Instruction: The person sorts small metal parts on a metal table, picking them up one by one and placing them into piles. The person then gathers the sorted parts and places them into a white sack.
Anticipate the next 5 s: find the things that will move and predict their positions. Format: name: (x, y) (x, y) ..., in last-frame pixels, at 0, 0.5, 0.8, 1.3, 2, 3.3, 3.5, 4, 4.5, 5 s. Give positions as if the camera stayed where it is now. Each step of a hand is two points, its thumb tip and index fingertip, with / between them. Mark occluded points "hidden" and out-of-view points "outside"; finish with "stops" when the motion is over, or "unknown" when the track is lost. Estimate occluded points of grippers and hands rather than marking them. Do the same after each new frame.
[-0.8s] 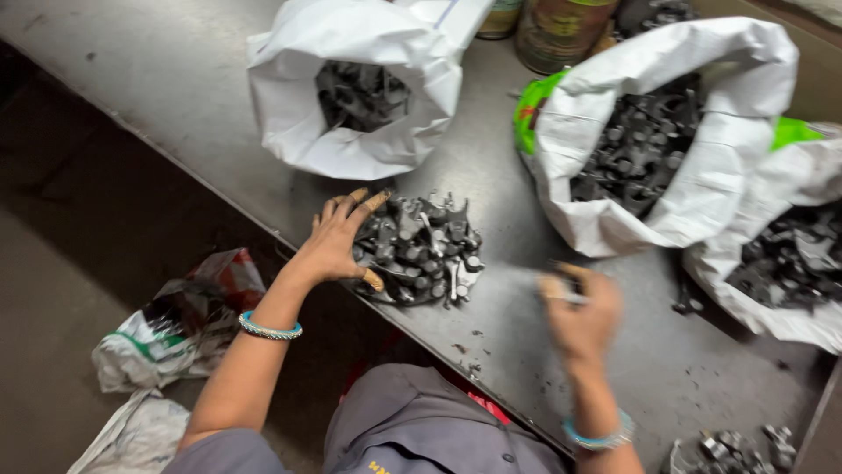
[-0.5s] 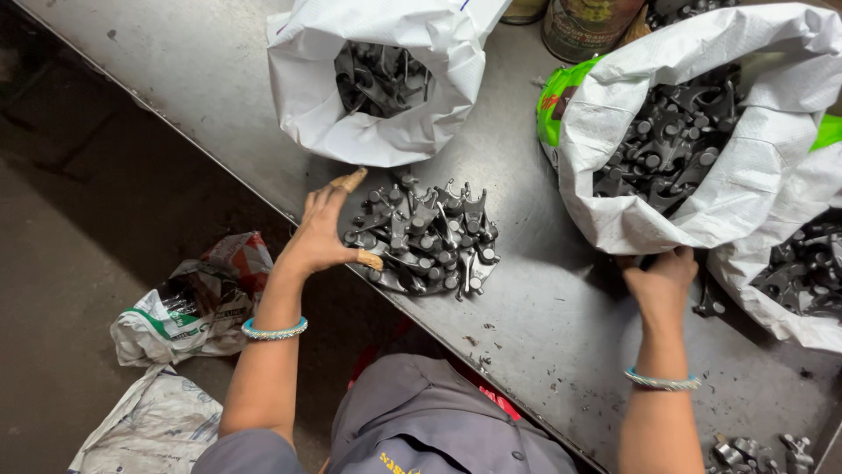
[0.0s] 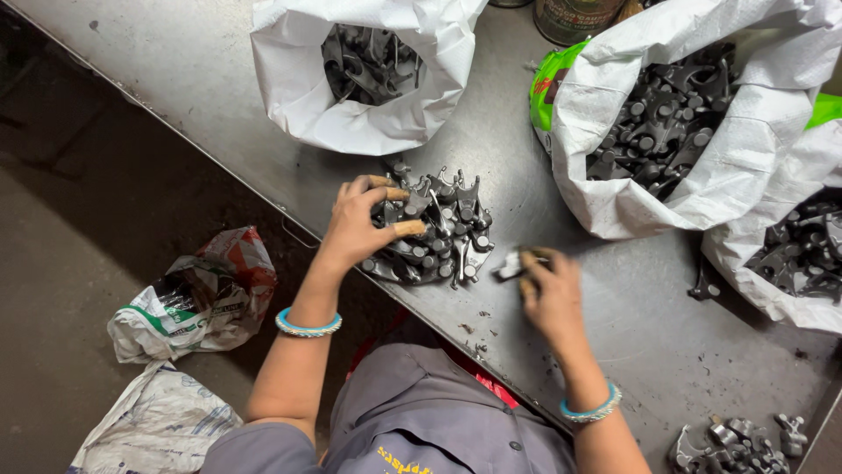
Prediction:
pile of small metal forks: (429, 229) (429, 229) (429, 229) (429, 229) (414, 228) (429, 232) (429, 232) (403, 205) (297, 92) (283, 65)
white sack with purple and red print: (366, 68) (366, 68) (366, 68) (366, 68) (366, 68) outside outside stops
small metal fork part: (513, 266) (484, 292) (484, 292) (484, 292) hidden hidden hidden hidden hidden hidden
small metal fork part: (703, 284) (694, 288) (668, 287) (551, 305) hidden hidden hidden hidden hidden hidden
left hand: (416, 231)/(401, 196) (407, 229)/(394, 215) (399, 239)/(384, 221) (398, 251)/(387, 238) (410, 257)/(339, 186) outside (405, 261)/(376, 159) (392, 274)/(373, 196) (303, 153)/(274, 69) (281, 122)/(245, 34)
right hand: (525, 281)/(528, 252) (666, 295)/(703, 279) (649, 299)/(664, 291) (544, 342)/(556, 319) (474, 331)/(475, 225) (470, 327)/(488, 227) (473, 323)/(488, 224) (438, 278)/(418, 196) (322, 152)/(295, 64) (424, 160)/(423, 139)

